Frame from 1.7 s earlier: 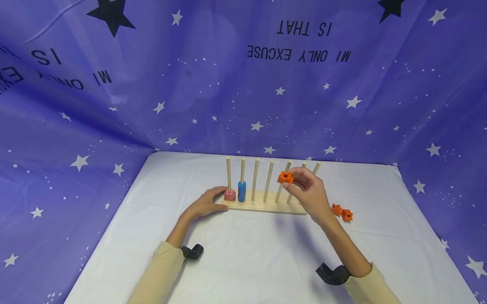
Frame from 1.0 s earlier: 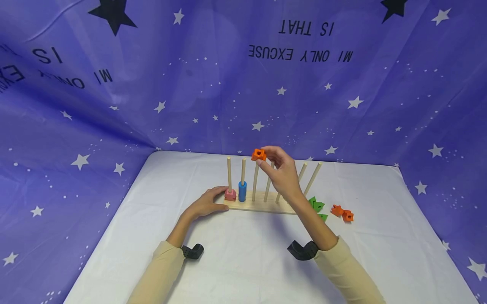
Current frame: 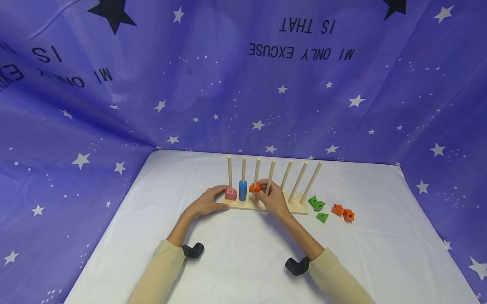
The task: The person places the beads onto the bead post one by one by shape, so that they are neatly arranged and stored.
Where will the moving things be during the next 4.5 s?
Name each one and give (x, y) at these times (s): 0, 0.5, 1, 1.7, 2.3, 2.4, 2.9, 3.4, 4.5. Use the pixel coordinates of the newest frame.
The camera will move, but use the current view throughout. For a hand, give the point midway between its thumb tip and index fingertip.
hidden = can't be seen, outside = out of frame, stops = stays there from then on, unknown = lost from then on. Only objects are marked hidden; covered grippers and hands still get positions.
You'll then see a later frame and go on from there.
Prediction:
orange star bead: (348, 216) (348, 216) (348, 216) (349, 213) (353, 215) (353, 215) (356, 196) (326, 180) (259, 155)
right hand: (254, 189) (253, 196) (266, 199) (348, 211) (351, 217) (352, 217) (355, 198) (324, 181) (255, 157)

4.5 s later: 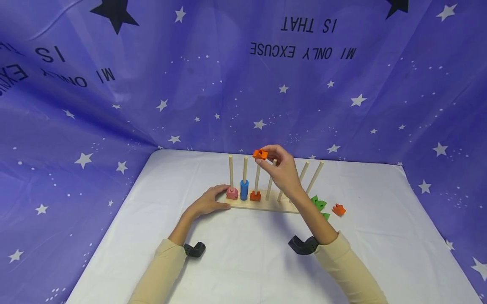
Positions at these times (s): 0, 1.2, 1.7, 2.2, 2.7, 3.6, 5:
orange star bead: (260, 155) (256, 192) stops
orange star bead: (339, 210) (339, 210) (339, 209) (338, 209) (338, 200) (290, 169) (257, 182)
right hand: (257, 157) (261, 195) (316, 203) (340, 209) (337, 201) (288, 170) (254, 182)

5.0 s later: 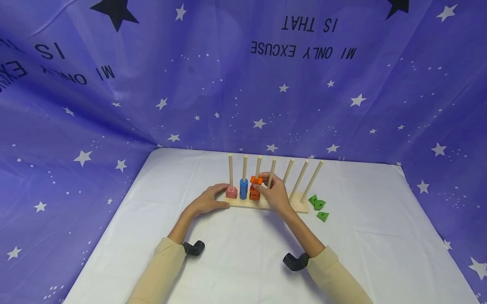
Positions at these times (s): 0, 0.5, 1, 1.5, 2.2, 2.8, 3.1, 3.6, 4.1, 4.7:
green triangle bead: (323, 216) (323, 216) (323, 216) (323, 216) (325, 208) (310, 179) (296, 163) (280, 155) (276, 156) (272, 168)
right hand: (254, 181) (257, 189) (295, 203) (325, 216) (326, 210) (309, 180) (294, 164) (279, 155) (275, 156) (273, 165)

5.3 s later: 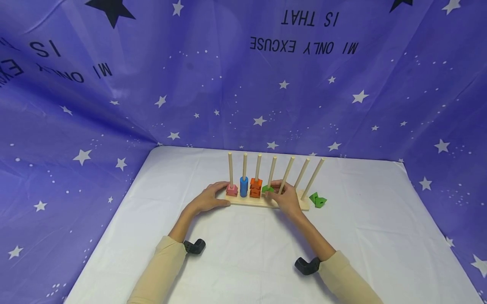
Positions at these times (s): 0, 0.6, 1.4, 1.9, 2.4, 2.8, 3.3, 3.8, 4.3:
green triangle bead: (320, 202) (320, 202) (320, 202) (325, 201) (329, 191) (314, 175) (284, 155) (274, 155) (270, 178)
right hand: (266, 190) (267, 194) (322, 197) (321, 202) (325, 192) (312, 176) (282, 155) (273, 155) (270, 179)

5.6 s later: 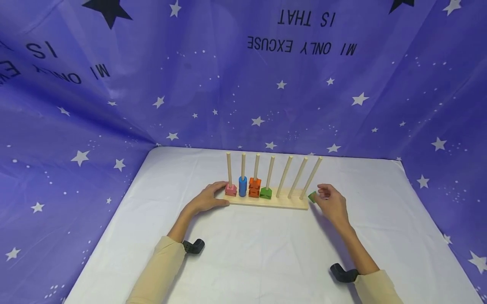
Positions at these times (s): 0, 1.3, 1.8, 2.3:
green triangle bead: (313, 197) (319, 167) (283, 155) (273, 156)
right hand: (315, 192) (318, 169) (281, 155) (271, 157)

